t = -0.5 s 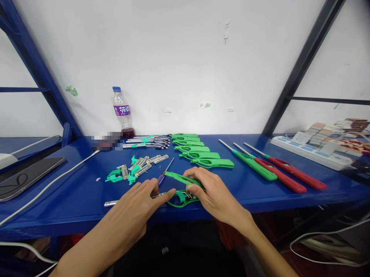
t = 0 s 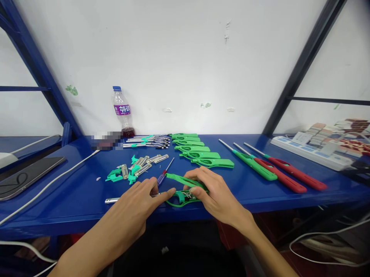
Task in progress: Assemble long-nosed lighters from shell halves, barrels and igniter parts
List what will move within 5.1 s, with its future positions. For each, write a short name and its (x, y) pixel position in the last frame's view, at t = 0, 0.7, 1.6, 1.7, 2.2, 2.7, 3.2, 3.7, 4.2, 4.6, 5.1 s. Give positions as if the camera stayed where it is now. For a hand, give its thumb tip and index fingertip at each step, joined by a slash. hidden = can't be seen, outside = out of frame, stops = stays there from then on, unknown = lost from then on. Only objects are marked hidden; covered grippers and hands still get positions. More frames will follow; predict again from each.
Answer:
green lighter shell half: (188, 182) (184, 188) (191, 195) (191, 195) (192, 193) (191, 194) (191, 199) (191, 197) (210, 176) (206, 180) (192, 192)
green lighter body with metal barrel: (172, 196) (170, 196) (166, 197) (165, 197) (165, 195) (164, 195) (164, 197) (165, 196) (173, 192) (172, 192) (168, 194)
left hand: (132, 205)/(175, 191) (133, 206)/(169, 192) (144, 215)/(169, 201) (143, 215)/(169, 200) (143, 213)/(171, 196) (142, 213)/(170, 197) (142, 214)/(162, 209) (140, 215)/(166, 203) (142, 211)/(176, 193) (155, 198)/(173, 185) (162, 196)/(172, 185)
right hand: (188, 188)/(182, 182) (181, 195)/(179, 186) (185, 203)/(182, 200) (186, 203)/(184, 201) (184, 203)/(180, 197) (187, 201)/(183, 200) (197, 199)/(183, 199) (191, 203)/(181, 194) (193, 186)/(199, 172) (192, 189)/(195, 174) (182, 207)/(179, 188)

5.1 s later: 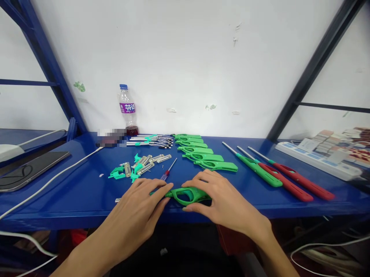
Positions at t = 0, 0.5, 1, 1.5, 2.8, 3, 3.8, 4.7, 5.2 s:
green lighter shell half: (195, 194) (197, 194) (199, 194) (198, 194) (195, 197) (195, 196) (198, 194) (201, 199) (201, 200)
green lighter body with metal barrel: (171, 195) (173, 195) (174, 195) (174, 195) (176, 197) (177, 195) (175, 191) (175, 198) (178, 198)
left hand: (165, 197)/(175, 186) (165, 195)/(176, 189) (163, 194)/(176, 190) (165, 196)/(177, 188) (163, 197)/(181, 193) (160, 196)/(180, 192) (164, 192)/(177, 183) (168, 198)/(178, 191) (170, 195)/(181, 194)
right hand: (184, 208)/(182, 189) (186, 211)/(185, 189) (197, 205)/(193, 191) (197, 196)/(194, 189) (203, 188)/(213, 198) (203, 187)/(214, 196) (188, 203)/(194, 193) (191, 211)/(195, 197) (191, 214)/(198, 199)

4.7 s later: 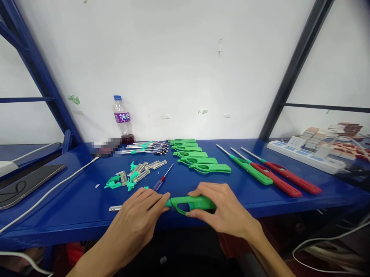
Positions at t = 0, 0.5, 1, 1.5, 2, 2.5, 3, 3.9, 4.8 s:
green lighter shell half: (195, 202) (196, 203) (200, 199) (201, 192) (196, 184) (203, 192) (202, 195) (223, 187) (219, 187)
green lighter body with metal barrel: (171, 203) (173, 203) (179, 199) (180, 188) (183, 179) (184, 188) (184, 192) (207, 170) (201, 169)
left hand: (163, 204)/(173, 196) (165, 201)/(176, 200) (173, 197)/(180, 191) (177, 187)/(181, 182) (173, 175)/(171, 178) (181, 188)/(174, 192) (176, 193)/(175, 200) (184, 213)/(205, 206) (177, 219)/(191, 206)
right hand: (186, 215)/(190, 201) (187, 219)/(193, 203) (191, 213)/(194, 198) (190, 197)/(192, 192) (201, 190)/(196, 179) (200, 189)/(194, 190) (198, 196)/(195, 194) (217, 193)/(212, 168) (215, 194)/(211, 173)

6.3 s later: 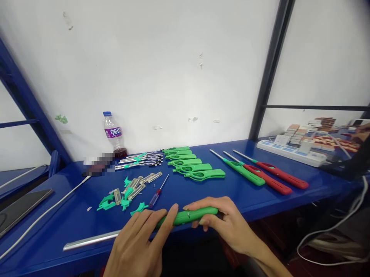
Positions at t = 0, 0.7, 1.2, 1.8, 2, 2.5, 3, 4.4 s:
green lighter shell half: (187, 216) (168, 219) (161, 218) (164, 215) (163, 213) (159, 206) stops
green lighter body with metal barrel: (163, 222) (146, 227) (139, 225) (144, 224) (144, 221) (141, 215) stops
small blue and red screwdriver: (158, 192) (155, 196) (154, 167) (157, 178) (158, 178) (161, 171) (169, 179) (174, 190)
left hand: (152, 226)/(176, 207) (150, 234)/(161, 210) (145, 232)/(155, 208) (150, 229)/(157, 212) (149, 225)/(156, 210) (150, 220)/(153, 203) stops
right hand: (195, 217)/(184, 213) (160, 199)/(156, 194) (158, 173)/(153, 171) (150, 187)/(156, 185) (151, 185)/(157, 184) (155, 178)/(159, 177) (163, 189)/(162, 186) (170, 209)/(171, 197)

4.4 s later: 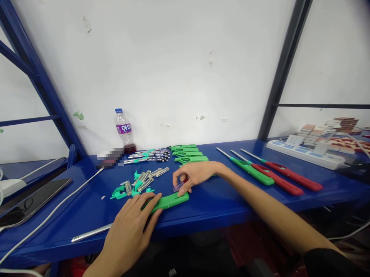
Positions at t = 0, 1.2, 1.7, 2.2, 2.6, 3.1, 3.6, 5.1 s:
small blue and red screwdriver: (182, 185) (179, 165) (178, 166) (178, 165) (178, 164) (177, 165) (178, 166) (184, 171)
right hand: (178, 201)/(178, 191) (172, 154)/(168, 154) (172, 155)/(165, 157) (172, 154)/(165, 156) (172, 152)/(166, 155) (172, 154)/(166, 156) (172, 155)/(166, 157) (182, 156)/(178, 163)

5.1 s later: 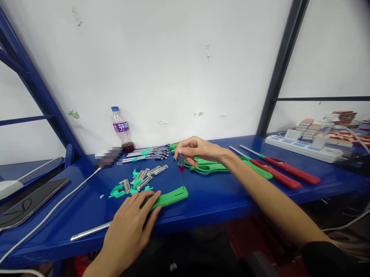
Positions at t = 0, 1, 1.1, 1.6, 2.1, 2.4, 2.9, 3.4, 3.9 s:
right hand: (179, 153)/(176, 160) (181, 150)/(175, 161) (180, 148)/(175, 161) (178, 156)/(180, 154) (177, 154)/(182, 157) (178, 156)/(179, 156) (178, 157)/(182, 159) (181, 148)/(174, 162) (177, 160)/(184, 157)

